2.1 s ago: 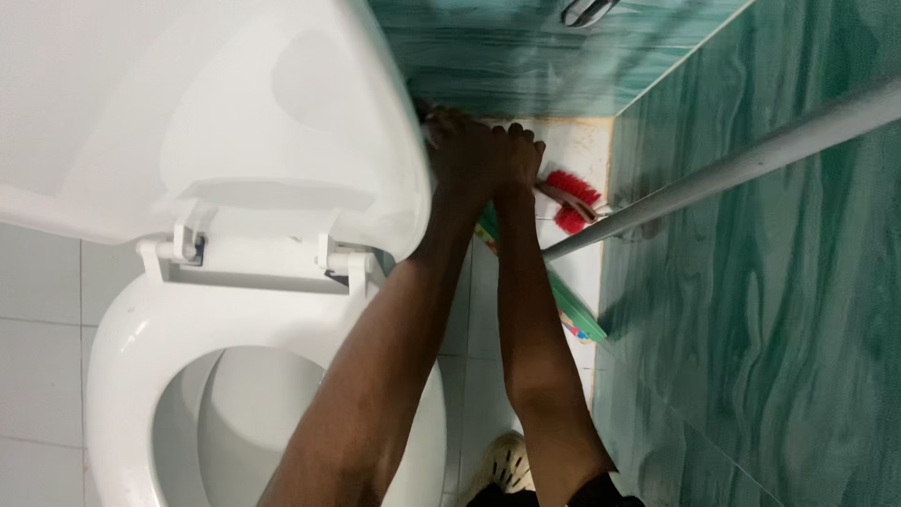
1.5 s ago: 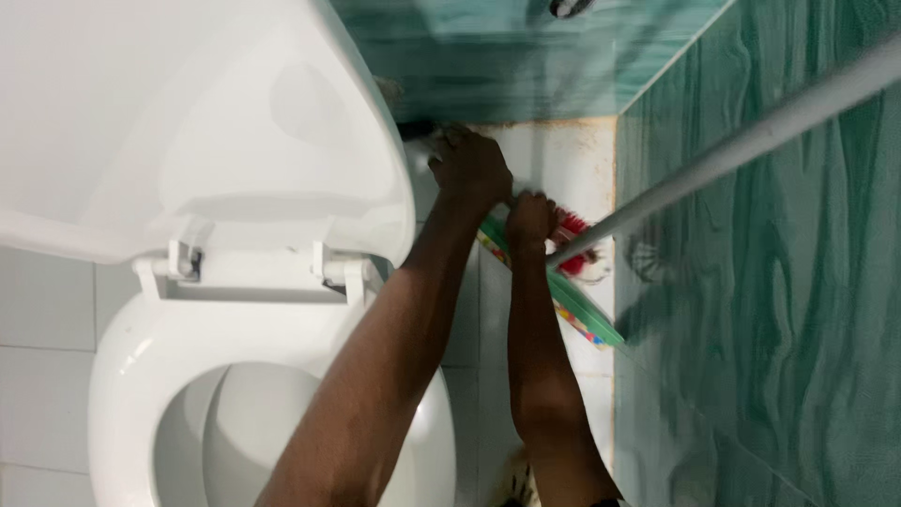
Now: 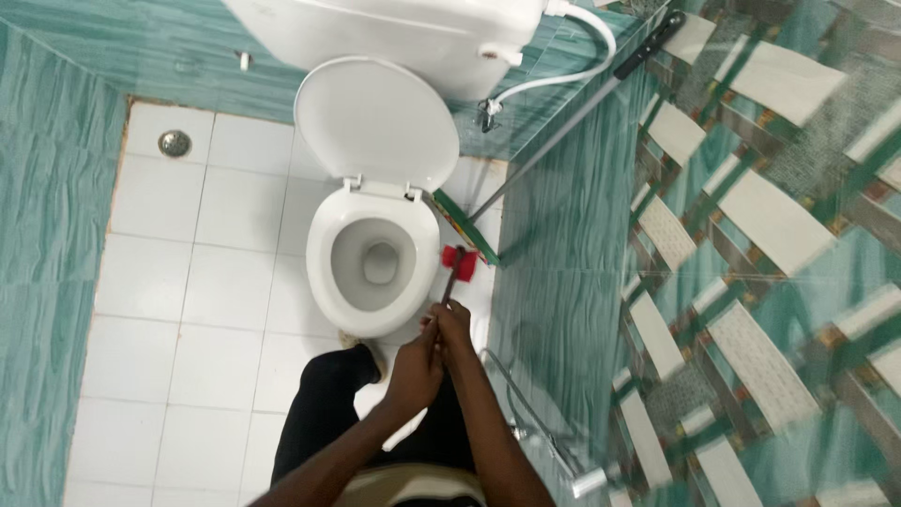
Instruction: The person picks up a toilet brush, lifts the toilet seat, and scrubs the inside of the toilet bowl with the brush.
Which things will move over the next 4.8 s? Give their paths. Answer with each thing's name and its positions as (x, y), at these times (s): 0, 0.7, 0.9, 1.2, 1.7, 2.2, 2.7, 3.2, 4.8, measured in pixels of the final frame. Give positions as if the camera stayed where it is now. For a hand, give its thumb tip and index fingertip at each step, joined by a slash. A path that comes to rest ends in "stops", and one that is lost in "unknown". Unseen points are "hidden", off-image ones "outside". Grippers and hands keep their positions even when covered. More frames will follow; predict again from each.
red-bristled toilet brush: (450, 284) (427, 292) (431, 302) (409, 317) (369, 362) (391, 381) (339, 448) outside (396, 503)
white toilet seat ring: (376, 207) (376, 207) (376, 207) (376, 207) (376, 207) (376, 207) (376, 207) (342, 247) hidden
left hand: (431, 346)/(438, 319) (395, 323)/(395, 337) (386, 330)/(386, 342) (369, 348)/(371, 365) (388, 380)/(360, 366) (410, 401)/(409, 418) (355, 494)/(336, 492) (294, 472)/(267, 465) unknown
right hand: (432, 311)/(434, 310) (428, 328)/(429, 318) (435, 332)/(429, 327) (408, 361)/(407, 342) (340, 457)/(356, 429) (328, 506)/(341, 465) outside outside outside

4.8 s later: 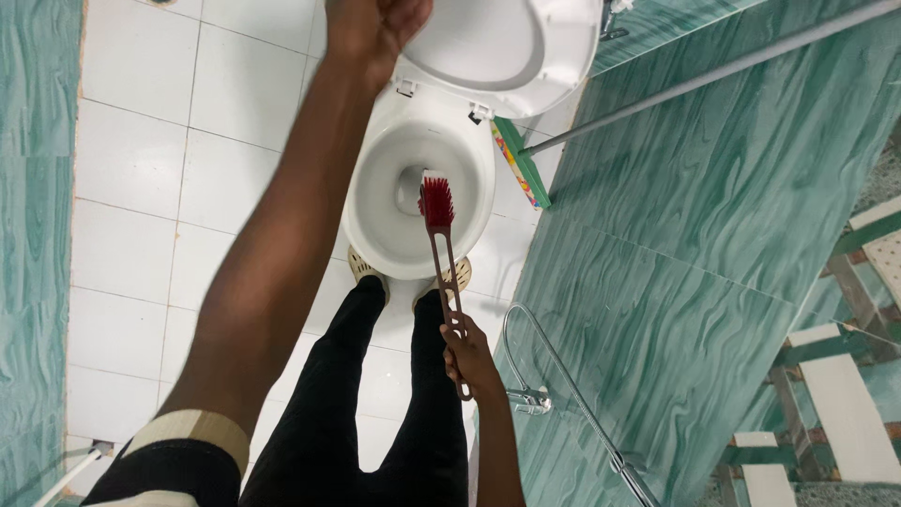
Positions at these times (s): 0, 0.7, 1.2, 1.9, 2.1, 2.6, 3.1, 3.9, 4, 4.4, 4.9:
red-bristled toilet brush: (445, 265) (382, 255) (392, 284) (402, 293) (406, 295) (359, 216) (403, 283) (363, 212) (364, 222) (401, 279) (453, 221)
right hand: (441, 327)/(443, 320) (386, 306)/(375, 312) (376, 345)/(378, 343) (378, 355)/(390, 358) (380, 361)/(389, 362) (328, 287)/(332, 293) (386, 345)/(395, 340) (334, 275)/(335, 284) (339, 290)/(341, 289) (389, 337)/(401, 334) (456, 282)/(464, 265)

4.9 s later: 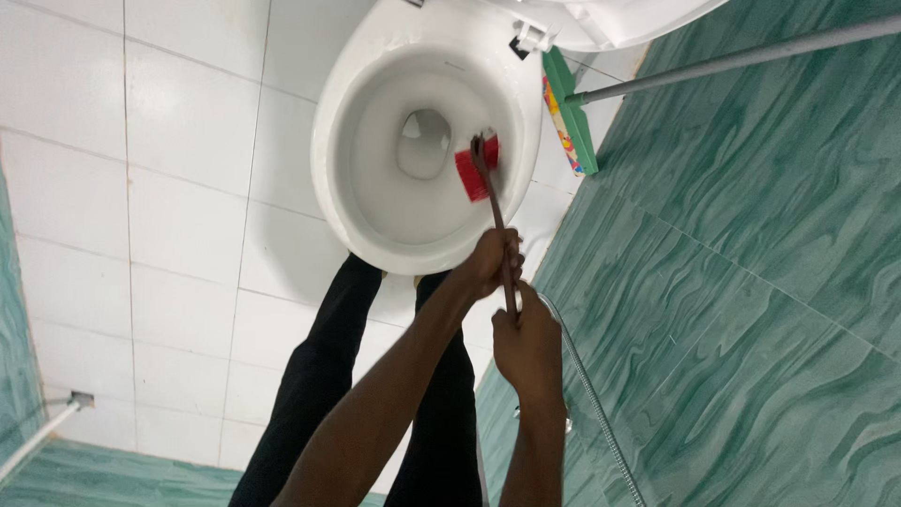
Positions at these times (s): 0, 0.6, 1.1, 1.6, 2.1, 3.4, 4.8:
red-bristled toilet brush: (497, 214) (453, 273) (362, 260) (462, 277) (460, 144) (420, 288) (429, 271)
left hand: (517, 239)/(515, 246) (465, 312)/(441, 304) (372, 312)/(347, 288) (476, 321)/(467, 323) (480, 169)/(487, 162) (441, 303)/(440, 306) (435, 307)/(425, 301)
right hand: (499, 319)/(512, 287) (424, 387)/(439, 351) (331, 365)/(328, 346) (443, 369)/(441, 362) (464, 224)/(457, 217) (416, 373)/(428, 359) (377, 387)/(416, 351)

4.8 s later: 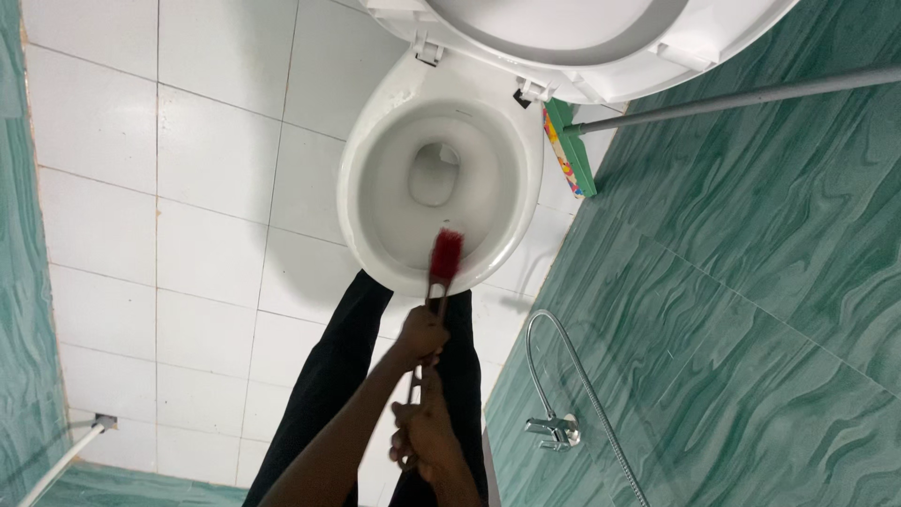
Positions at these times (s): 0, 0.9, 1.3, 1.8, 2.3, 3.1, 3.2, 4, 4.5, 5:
red-bristled toilet brush: (436, 301) (421, 292) (396, 245) (401, 226) (431, 275) (441, 219) (439, 229) (429, 300) (474, 258) (374, 283)
left hand: (442, 334)/(432, 328) (430, 320)/(403, 302) (397, 280)/(381, 256) (404, 260)/(389, 242) (442, 300)/(419, 290) (430, 259)/(418, 247) (434, 261)/(423, 255) (442, 335)/(418, 317) (487, 299)/(476, 306) (372, 322)/(360, 304)
right hand: (394, 409)/(426, 375) (391, 384)/(404, 367) (376, 321)/(368, 335) (388, 300)/(382, 308) (409, 357)/(439, 323) (433, 273)/(455, 248) (434, 286)/(457, 255) (409, 404)/(444, 353) (455, 349)/(481, 314) (352, 364)/(339, 371)

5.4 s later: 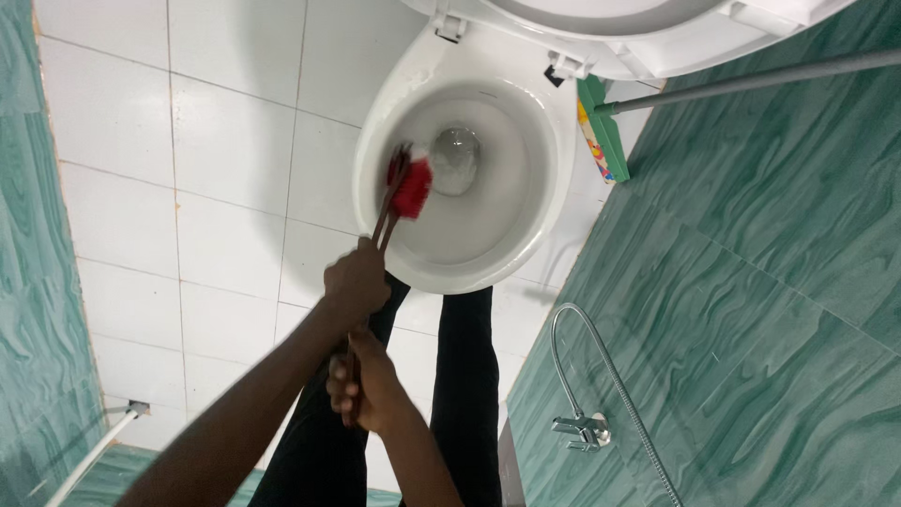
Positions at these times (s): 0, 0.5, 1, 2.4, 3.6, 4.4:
red-bristled toilet brush: (383, 232) (394, 277) (386, 235) (506, 272) (414, 190) (433, 282)
left hand: (379, 289)/(366, 263) (393, 327)/(377, 301) (384, 285)/(370, 258) (511, 304)/(502, 310) (427, 240)/(400, 209) (434, 323)/(417, 305)
right hand: (357, 327)/(336, 342) (371, 367)/(353, 381) (361, 324)/(343, 337) (473, 380)/(484, 356) (401, 338)/(428, 267) (403, 403)/(435, 361)

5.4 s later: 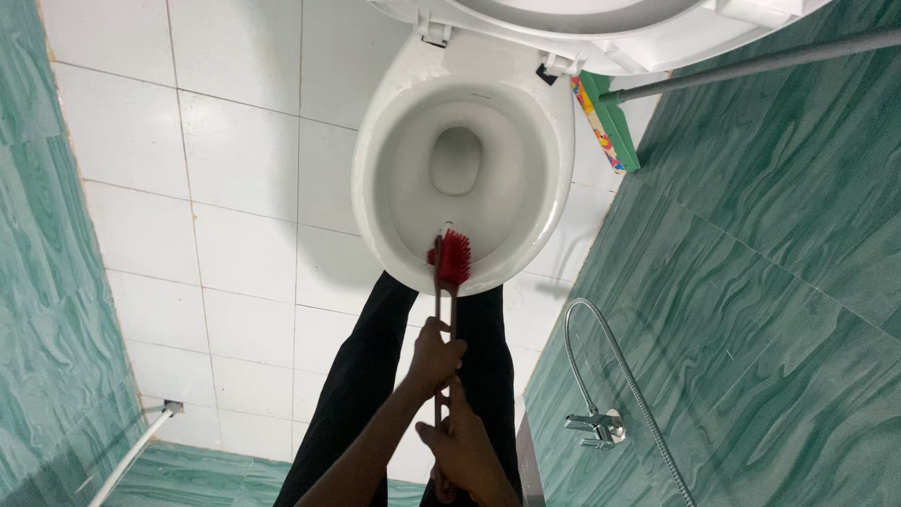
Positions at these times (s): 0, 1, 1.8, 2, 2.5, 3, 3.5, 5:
red-bristled toilet brush: (445, 310) (402, 243) (501, 270) (486, 286) (390, 251) (445, 289) (506, 223) (476, 288)
left hand: (458, 346)/(446, 331) (408, 281)/(391, 251) (514, 298)/(483, 279) (504, 314)/(476, 297) (403, 297)/(378, 257) (461, 310)/(436, 301) (524, 251)/(508, 249) (508, 314)/(464, 297)
right hand: (419, 437)/(445, 383) (368, 338)/(397, 310) (486, 381)/(513, 336) (469, 394)/(500, 344) (349, 385)/(386, 328) (423, 388)/(444, 351) (509, 324)/(521, 278) (469, 380)/(482, 365)

